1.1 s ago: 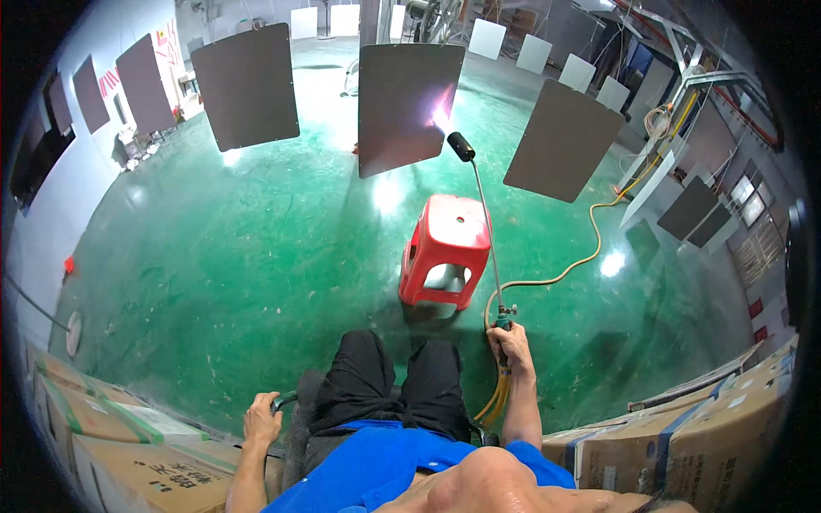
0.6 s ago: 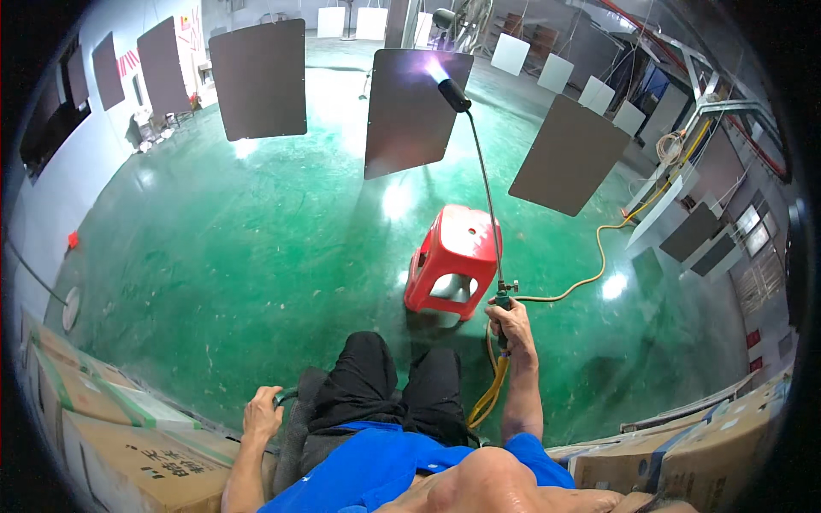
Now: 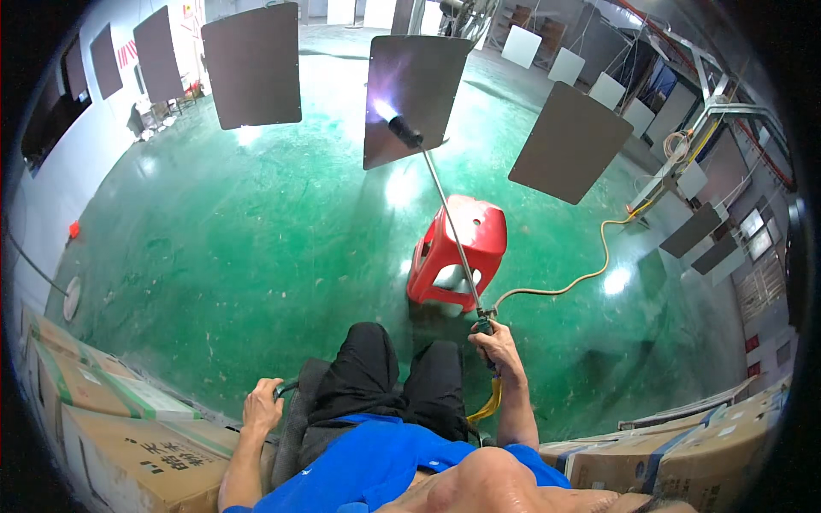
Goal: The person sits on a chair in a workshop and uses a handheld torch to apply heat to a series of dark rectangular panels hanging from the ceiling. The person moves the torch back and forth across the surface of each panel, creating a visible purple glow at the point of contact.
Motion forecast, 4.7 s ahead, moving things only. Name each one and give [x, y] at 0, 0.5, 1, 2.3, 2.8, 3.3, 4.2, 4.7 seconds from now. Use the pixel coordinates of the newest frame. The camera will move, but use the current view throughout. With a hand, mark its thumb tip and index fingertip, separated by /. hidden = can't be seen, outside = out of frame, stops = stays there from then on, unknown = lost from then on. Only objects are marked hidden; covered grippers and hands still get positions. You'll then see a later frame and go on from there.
long-handled gas torch: [454, 231] [451, 249] [476, 228] [544, 221] [518, 245] [508, 278] [561, 238] [524, 217]
left hand: [281, 400]/[279, 382] [281, 400]/[279, 382] [281, 400]/[279, 382] [363, 380]/[358, 357] [384, 377]/[381, 358] [384, 375]/[381, 358] [295, 365]/[287, 346] [289, 369]/[282, 360]
right hand: [471, 337]/[474, 330] [468, 343]/[471, 340] [479, 310]/[484, 310] [515, 329]/[520, 325] [504, 342]/[510, 339] [494, 362]/[499, 364] [525, 332]/[530, 331] [507, 325]/[513, 321]

